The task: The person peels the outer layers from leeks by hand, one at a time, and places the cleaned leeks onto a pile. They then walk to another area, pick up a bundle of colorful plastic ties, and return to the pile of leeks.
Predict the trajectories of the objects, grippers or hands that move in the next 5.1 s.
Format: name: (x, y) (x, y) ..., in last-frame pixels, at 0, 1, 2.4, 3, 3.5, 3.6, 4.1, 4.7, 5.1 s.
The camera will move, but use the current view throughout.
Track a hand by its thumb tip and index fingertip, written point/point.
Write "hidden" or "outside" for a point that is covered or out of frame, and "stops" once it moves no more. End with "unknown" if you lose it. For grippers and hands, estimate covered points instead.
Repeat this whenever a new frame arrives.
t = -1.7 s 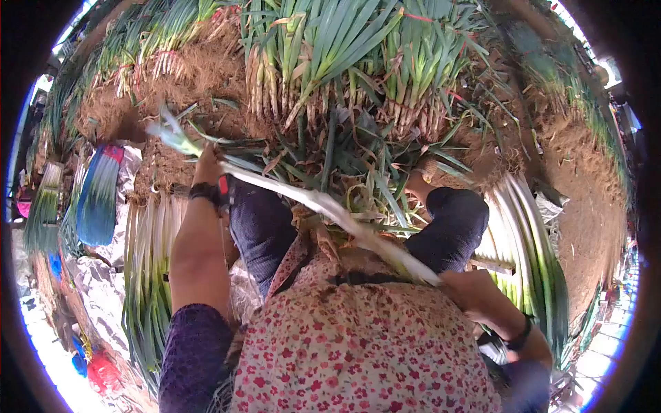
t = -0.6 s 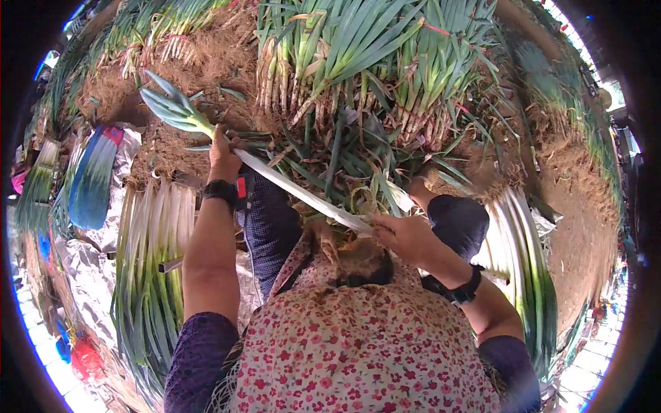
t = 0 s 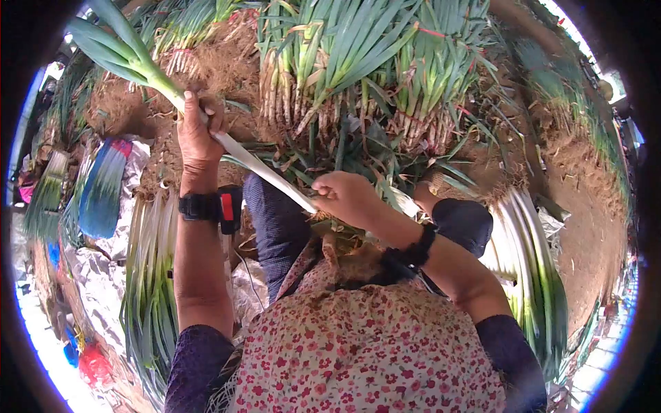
leek with a slim white stalk: (215, 132) (188, 147) (536, 248) hidden hidden hidden hidden hidden hidden
leek with broad fanned leaves: (329, 86) (329, 86) (329, 86) (329, 86) (356, 76) (366, 76) (307, 88) (271, 105) (305, 112)
left hand: (186, 94)/(202, 85) (160, 137)/(191, 112) (339, 141)/(334, 146) (309, 106)/(312, 112) (306, 85)/(302, 83) (322, 91)/(317, 86) (293, 76)/(299, 70) (265, 75)/(274, 78) (314, 79)/(328, 77)
right hand: (318, 204)/(318, 187) (313, 197)/(319, 192) (556, 277)/(552, 269) (354, 72)/(356, 79) (359, 70)/(359, 56) (369, 83)/(363, 61) (330, 67)/(324, 68) (385, 213)/(389, 197) (335, 124)/(319, 124)

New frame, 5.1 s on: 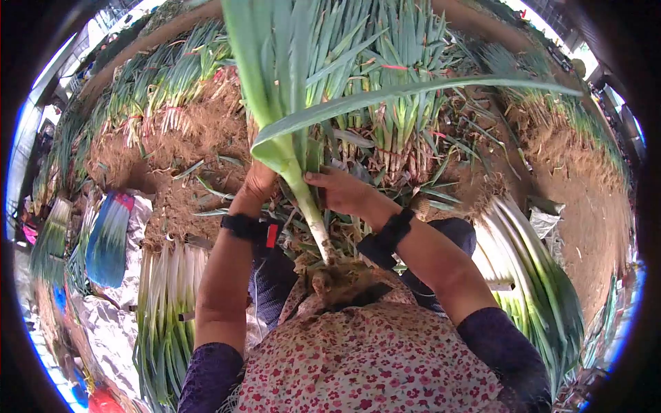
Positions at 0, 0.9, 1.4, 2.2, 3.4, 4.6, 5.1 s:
leek with broad fanned leaves: (287, 165) (265, 168) (157, 173) (285, 161) (195, 185) (559, 228) (596, 306)
left hand: (286, 140)/(298, 136) (253, 140)/(257, 144) (128, 141)/(134, 147) (261, 128)/(270, 122) (149, 150)/(157, 148) (427, 190)/(427, 179) (481, 203)/(481, 194)
right hand: (307, 175)/(296, 177) (341, 253)/(341, 252) (405, 298)/(407, 289) (290, 192)/(300, 174) (367, 256)/(364, 223) (569, 248)/(566, 224) (584, 339)/(593, 331)

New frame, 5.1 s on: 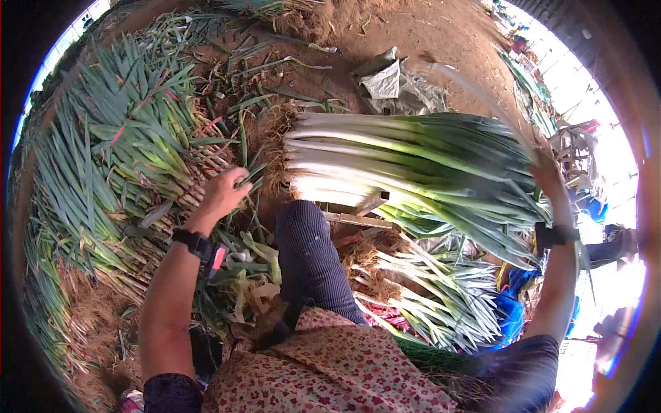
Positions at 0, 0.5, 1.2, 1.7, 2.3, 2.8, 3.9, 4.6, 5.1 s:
leek with broad fanned leaves: (514, 129) (401, 71) (367, 92) (377, 88) (377, 88) (377, 88) (377, 88) (371, 92) (370, 92)
left hand: (250, 185)/(246, 173) (336, 121)/(332, 110) (328, 136)/(329, 121) (330, 120)/(328, 110) (331, 115)/(330, 108) (331, 113)/(329, 112) (329, 109)/(326, 112) (332, 131)/(334, 109) (334, 131)/(333, 107)
right hand: (529, 165)/(534, 146) (439, 107)/(433, 92) (398, 122)/(392, 112) (400, 117)/(398, 116) (403, 122)/(405, 123) (409, 121)/(408, 112) (419, 139)/(406, 115) (410, 138)/(401, 117) (407, 139)/(398, 120)

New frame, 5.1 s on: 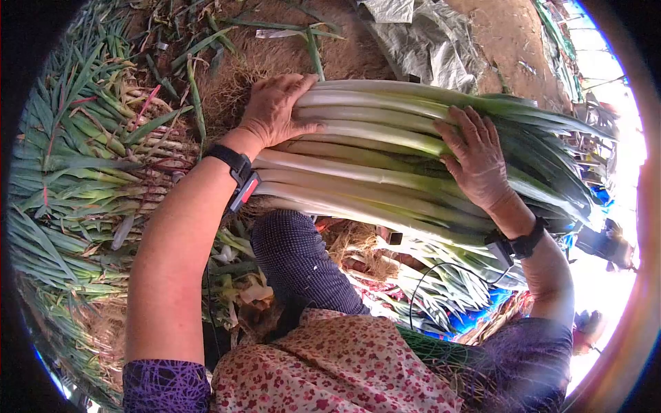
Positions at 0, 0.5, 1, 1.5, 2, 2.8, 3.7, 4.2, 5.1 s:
thick leek with a long bent leaf: hidden hidden hidden hidden hidden hidden (94, 271) (100, 270) (156, 375)
left hand: (318, 124)/(317, 77) (302, 155)/(300, 115) (289, 178)/(288, 145) (288, 180)/(287, 146) (267, 188)/(269, 161) (153, 353)/(154, 344) (122, 351)/(122, 347) (120, 346)/(120, 341) (142, 387)/(137, 376)
right hand: (447, 158)/(442, 125) (440, 154)/(438, 121) (436, 226)/(447, 180) (386, 75)/(389, 56) (375, 225)/(374, 190) (239, 283)/(229, 255) (120, 281)/(124, 276) (112, 286)/(115, 268) (158, 368)/(157, 357)

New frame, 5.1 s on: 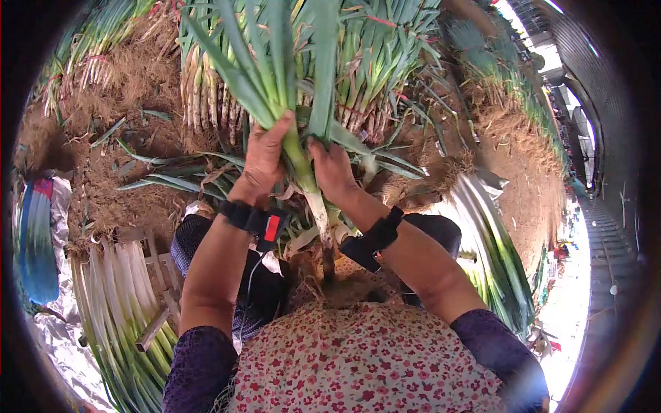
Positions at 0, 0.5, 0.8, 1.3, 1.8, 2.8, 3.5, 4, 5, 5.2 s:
thick leek with a long bent leaf: (291, 145) (199, 126) (238, 112) (268, 128) (271, 128) (236, 157) (331, 163) (333, 156) (330, 171) (336, 175)
left hand: (286, 113)/(290, 107) (153, 90)/(183, 83) (199, 86)/(248, 76) (265, 95)/(280, 96) (260, 101)/(272, 100) (209, 122)/(220, 127) (353, 155)/(348, 139) (363, 158)/(348, 144) (343, 135)/(339, 132) (326, 111)/(344, 125)
right hand: (309, 150)/(312, 148) (368, 232)/(376, 232) (273, 154)/(262, 167) (274, 136)/(272, 131) (298, 132)/(301, 118) (386, 246)/(387, 222) (347, 201)/(350, 194) (351, 206)/(355, 204) (356, 210)/(355, 204) (341, 217)/(341, 212)

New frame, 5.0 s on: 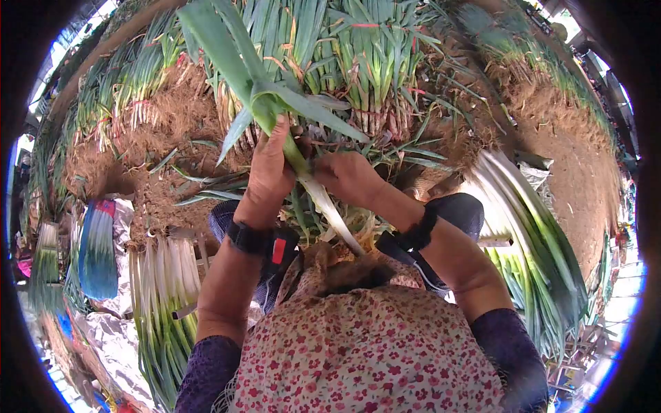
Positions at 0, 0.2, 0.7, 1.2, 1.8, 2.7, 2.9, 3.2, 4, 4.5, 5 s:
thick leek with a long bent leaf: (287, 147) (281, 145) (293, 142) (290, 144) (292, 150) (226, 150) (203, 149) (208, 143) (214, 188) (223, 173) (218, 167)
left hand: (279, 118)/(289, 118) (254, 105)/(284, 112) (268, 99)/(299, 105) (263, 98)/(293, 104) (254, 100)/(306, 106) (197, 106)/(203, 107) (182, 135)/(177, 121) (185, 126)/(182, 110) (188, 163)/(190, 165) (193, 136)/(198, 141) (178, 137)/(185, 142)
right hand: (321, 176)/(324, 174) (330, 193)/(333, 190) (317, 163)/(309, 169) (320, 162)/(312, 163) (327, 224)/(324, 225) (344, 197)/(338, 192) (392, 220)/(387, 214) (335, 195)/(327, 157) (388, 224)/(377, 202) (284, 220)/(266, 211) (338, 217)/(321, 225)

